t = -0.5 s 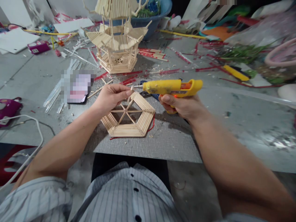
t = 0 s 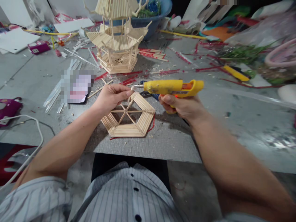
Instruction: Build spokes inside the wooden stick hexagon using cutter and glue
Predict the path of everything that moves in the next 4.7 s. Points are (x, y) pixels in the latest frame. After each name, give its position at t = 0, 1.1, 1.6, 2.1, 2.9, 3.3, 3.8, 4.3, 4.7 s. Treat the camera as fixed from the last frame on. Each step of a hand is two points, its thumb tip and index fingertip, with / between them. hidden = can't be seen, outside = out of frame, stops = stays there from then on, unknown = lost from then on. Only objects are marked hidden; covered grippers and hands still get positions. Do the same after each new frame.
yellow hot glue gun: (173, 88) (207, 65) (217, 78) (209, 84) hidden hidden hidden hidden hidden
short wooden stick piece: (132, 89) (136, 101) (134, 117) (133, 117) (134, 122) stops
left hand: (134, 93)/(132, 94) (135, 104)/(133, 105) (132, 118)/(132, 120) (131, 117)/(132, 120) (131, 122)/(132, 125) stops
right hand: (162, 97)/(165, 100) (203, 61)/(198, 69) (204, 86)/(208, 80) (206, 89)/(218, 89) (188, 82)/(187, 80) (182, 83)/(181, 83) stops

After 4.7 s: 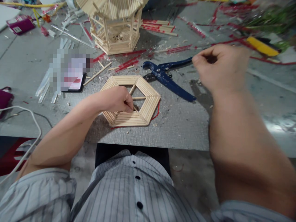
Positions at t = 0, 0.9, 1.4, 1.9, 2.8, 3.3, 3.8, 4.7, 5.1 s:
short wooden stick piece: (135, 111) (135, 111) (134, 111) (134, 111) (134, 112) (134, 112) (134, 112) (131, 111) (128, 112)
left hand: (131, 111)/(131, 113) (130, 111)/(132, 113) (130, 111)/(132, 113) (130, 111)/(131, 113) (130, 111)/(131, 113) (130, 111)/(131, 114) (130, 111)/(131, 113) (132, 108)/(132, 111) (120, 70)/(118, 79)
right hand: (192, 61)/(190, 60) (193, 60)/(191, 60) (193, 60)/(192, 60) (193, 61)/(191, 60) (192, 62)/(192, 59) (192, 62)/(192, 59) (193, 61)/(191, 60) (191, 62)/(189, 62) (167, 77)/(164, 77)

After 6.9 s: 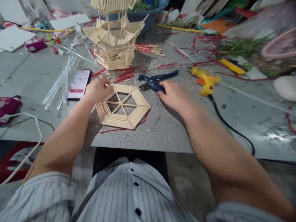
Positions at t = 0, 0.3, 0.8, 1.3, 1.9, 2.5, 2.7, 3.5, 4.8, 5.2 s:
wooden stick hexagon: (122, 105) (123, 106) (130, 110) (132, 110) (133, 110) (134, 108) stops
blue cutter: (155, 83) (159, 77) (160, 74) stops
long wooden stick: (99, 85) (99, 85) (99, 85) hidden hidden (111, 76) (126, 76) (146, 95) (141, 83) (138, 88)
left hand: (112, 88)/(110, 86) (113, 91)/(113, 84) (119, 97)/(124, 86) (102, 80)/(104, 76) (99, 82)/(99, 82) (106, 85)/(106, 86) (118, 85)/(118, 90) (131, 105)/(130, 108) (131, 108)/(126, 106) (125, 107)/(123, 108)
right hand: (160, 92)/(158, 86) (162, 88)/(162, 82) (143, 100)/(143, 93) (144, 96)/(148, 97) (141, 99)/(144, 95) (143, 95)/(146, 92) (148, 89)/(147, 77) (157, 85)/(146, 82) (153, 92)/(147, 95) (152, 93)/(144, 95)

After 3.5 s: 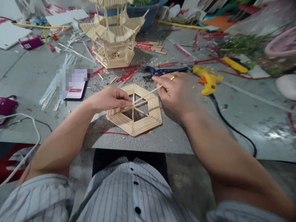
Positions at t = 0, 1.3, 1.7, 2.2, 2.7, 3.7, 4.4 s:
wooden stick hexagon: (134, 109) (133, 108) (132, 108) (128, 107) stops
long wooden stick: (146, 95) (141, 82) (138, 88) (139, 98) (140, 102) (148, 101) (147, 109)
left hand: (131, 106)/(130, 108) (131, 108)/(126, 106) (124, 107)/(122, 108) (122, 104)/(118, 105) (133, 103)/(126, 105) (135, 109)/(127, 114) (136, 114)/(130, 118)
right hand: (158, 85)/(146, 81) (153, 91)/(146, 94) (152, 93)/(144, 95) (155, 92)/(144, 92) (153, 94)/(143, 95) (162, 90)/(149, 91) (157, 93)/(151, 98)

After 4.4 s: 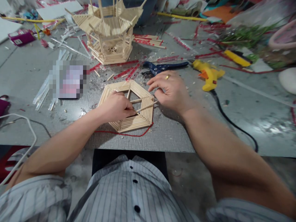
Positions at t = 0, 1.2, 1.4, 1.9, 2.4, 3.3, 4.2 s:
blue cutter: (159, 68) (159, 68) (159, 68) (159, 68) (159, 68) (159, 68) (179, 35)
long wooden stick: (146, 107) (142, 112) (142, 112) (142, 112) (141, 112) (142, 86) (131, 52)
left hand: (135, 112)/(128, 116) (133, 116)/(128, 118) (133, 115)/(129, 118) (133, 115)/(128, 118) (134, 112)/(132, 115) (126, 92)/(124, 98) (119, 74)/(118, 79)
right hand: (156, 90)/(149, 95) (139, 114)/(139, 115) (140, 113)/(139, 115) (139, 113)/(139, 114) (138, 112)/(139, 112) (159, 77)/(154, 76) (164, 69)/(171, 76)

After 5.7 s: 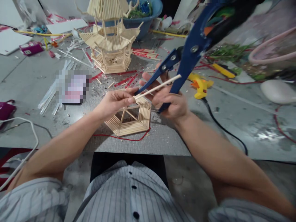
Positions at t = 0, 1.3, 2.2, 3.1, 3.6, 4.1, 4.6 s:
blue cutter: (191, 54) (137, 90) (137, 91) (137, 91) (147, 81) (150, 83) (151, 86)
long wooden stick: (156, 88) (140, 72) (142, 72) (141, 69) hidden hidden hidden
short wooden stick piece: hidden hidden hidden hidden (125, 90) (130, 102) (133, 108)
left hand: (138, 100)/(134, 103) (126, 87)/(124, 92) (125, 88)/(123, 94) (124, 88)/(123, 95) (124, 90)/(125, 94) (133, 105)/(129, 108) (133, 111)/(132, 114)
right hand: (155, 96)/(160, 99) (144, 105)/(141, 86) (145, 105)/(141, 91) (143, 105)/(144, 100) (147, 94)/(153, 93) (147, 94)/(158, 87) (151, 96)/(159, 89)

